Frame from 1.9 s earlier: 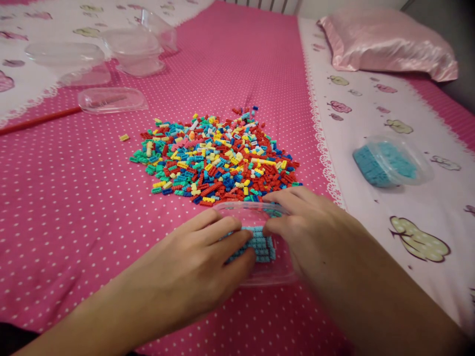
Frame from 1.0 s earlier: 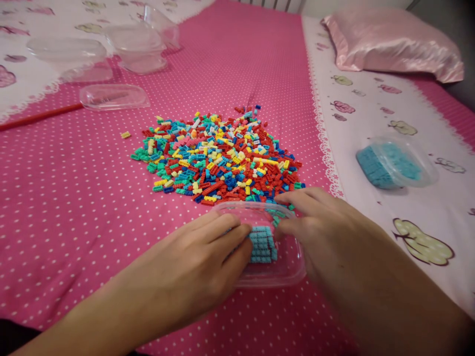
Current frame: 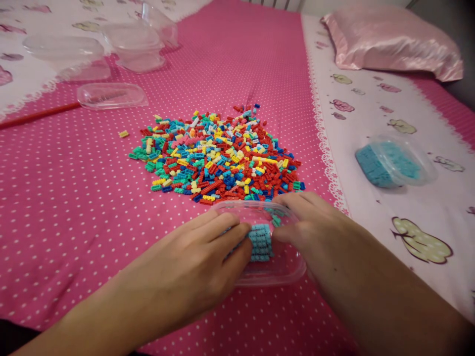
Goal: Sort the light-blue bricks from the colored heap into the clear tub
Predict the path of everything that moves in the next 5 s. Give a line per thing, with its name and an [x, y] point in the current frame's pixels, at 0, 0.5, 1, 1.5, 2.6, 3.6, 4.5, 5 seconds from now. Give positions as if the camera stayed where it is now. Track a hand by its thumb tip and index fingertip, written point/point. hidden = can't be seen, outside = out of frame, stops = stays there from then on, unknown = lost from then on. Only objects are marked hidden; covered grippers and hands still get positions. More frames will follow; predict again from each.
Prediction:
clear plastic tub with rows of light-blue bricks: [258, 242] [258, 241] [258, 242] [260, 242] [262, 245] [241, 236] [241, 236] [248, 240]
small light-blue brick: hidden hidden hidden hidden hidden hidden [292, 154] [288, 186]
left hand: [247, 258]/[244, 255] [249, 260]/[255, 252] [259, 256]/[259, 252] [261, 259]/[259, 259] [267, 291]/[261, 255] [221, 121]/[226, 127] [262, 177]/[251, 181] [240, 203]/[244, 200]
right hand: [274, 231]/[275, 246] [282, 226]/[281, 242] [279, 226]/[277, 242] [284, 220]/[276, 229] [299, 216]/[273, 221] [272, 139]/[277, 128] [306, 166]/[289, 154] [273, 212]/[269, 212]

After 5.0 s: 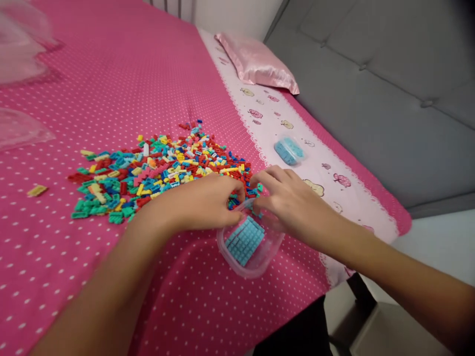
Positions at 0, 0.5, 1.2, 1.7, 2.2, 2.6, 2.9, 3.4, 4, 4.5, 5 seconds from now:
clear plastic tub with rows of light-blue bricks: [250, 238] [252, 237] [250, 237] [251, 239] [252, 239] [241, 239] stops
left hand: [237, 214]/[236, 210] [239, 218]/[235, 215] [237, 217]/[233, 215] [241, 218]/[236, 215] [244, 219]/[239, 216] [238, 221]/[228, 218] [239, 215]/[216, 226] [198, 145]/[193, 152] [199, 150]/[198, 154] [199, 150]/[200, 153] [194, 153]/[197, 153]
right hand: [258, 209]/[254, 211] [252, 211]/[252, 213] [251, 212]/[253, 214] [252, 212]/[256, 213] [252, 212]/[257, 215] [251, 150]/[248, 155] [240, 152]/[239, 150] [220, 161]/[214, 152] [209, 154]/[209, 144] [228, 150]/[225, 152] [238, 236]/[236, 246]

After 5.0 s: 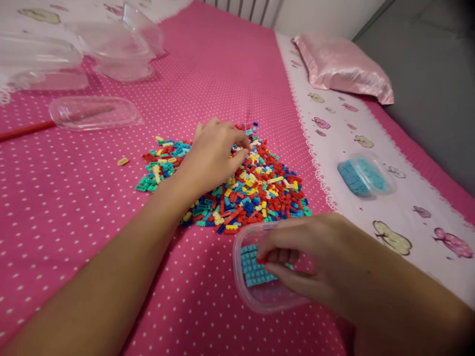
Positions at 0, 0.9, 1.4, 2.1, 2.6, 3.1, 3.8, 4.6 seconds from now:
left hand: [244, 152]/[246, 153] [247, 163]/[246, 163] [248, 160]/[253, 156] [245, 161]/[246, 161] [251, 154]/[246, 157] [246, 160]/[247, 160] [235, 162]/[234, 163] [244, 159]/[242, 159]
right hand: [270, 261]/[265, 273] [269, 164]/[266, 160] [258, 169]/[260, 158] [258, 168]/[257, 155] [275, 155]/[267, 149] [266, 162]/[262, 162] [266, 171]/[253, 173] [273, 170]/[281, 169]

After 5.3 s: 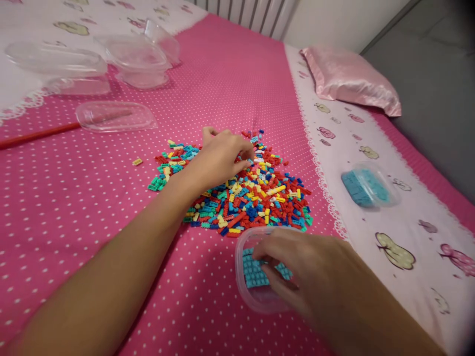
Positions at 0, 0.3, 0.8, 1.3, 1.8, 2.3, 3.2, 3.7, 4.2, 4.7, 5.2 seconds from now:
clear plastic tub with rows of light-blue bricks: [273, 270] [273, 270] [269, 266] [266, 264] [262, 260] [262, 258] stops
right hand: [270, 258]/[256, 262] [264, 259]/[251, 262] [263, 253]/[251, 262] [255, 247]/[247, 259] [252, 241]/[246, 254] [250, 244]/[238, 246] [254, 238]/[240, 245] [253, 239]/[236, 244] [254, 240]/[234, 241] [265, 244]/[236, 240] [260, 238]/[250, 245]

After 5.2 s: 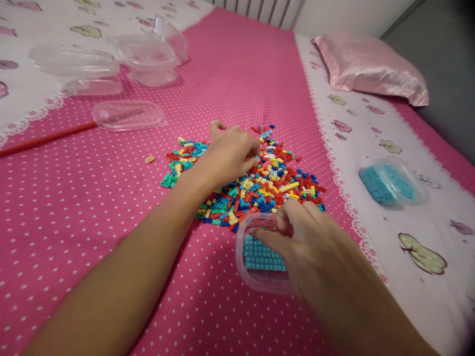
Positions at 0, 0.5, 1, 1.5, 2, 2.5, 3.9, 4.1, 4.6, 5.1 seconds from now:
clear plastic tub with rows of light-blue bricks: [275, 253] [274, 253] [274, 253] [271, 253] [268, 253] [270, 251] [273, 253] [270, 248] [261, 247] [260, 249]
left hand: [254, 157]/[255, 162] [255, 159]/[254, 161] [254, 157]/[255, 162] [255, 158]/[254, 160] [256, 159]/[255, 159] [256, 159]/[254, 159] [278, 182]/[266, 189] [287, 299]/[270, 244] [262, 275]/[254, 236] [244, 264]/[248, 241]
right hand: [273, 235]/[263, 242] [282, 235]/[275, 238] [279, 230]/[268, 237] [264, 227]/[256, 230] [255, 230]/[247, 230] [260, 230]/[250, 233] [283, 233]/[269, 239] [279, 229]/[272, 234] [275, 236]/[257, 238] [272, 239]/[254, 240]

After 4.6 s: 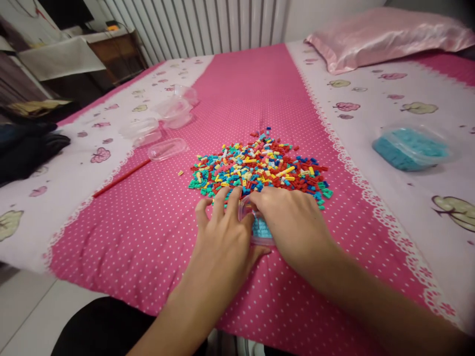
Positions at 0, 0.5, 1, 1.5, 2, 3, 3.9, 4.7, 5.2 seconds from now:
left hand: [262, 238]/[252, 210] [246, 230]/[250, 215] [249, 232]/[252, 220] [252, 229]/[253, 219] [251, 229]/[252, 218] [249, 232]/[252, 217] [226, 142]/[220, 145] [234, 158]/[236, 161] [252, 158]/[247, 159]
right hand: [265, 206]/[256, 211] [265, 209]/[256, 215] [265, 212]/[253, 212] [268, 214]/[264, 217] [266, 213]/[261, 214] [273, 209]/[268, 214] [298, 149]/[290, 146] [301, 149]/[308, 138] [337, 125]/[322, 119]

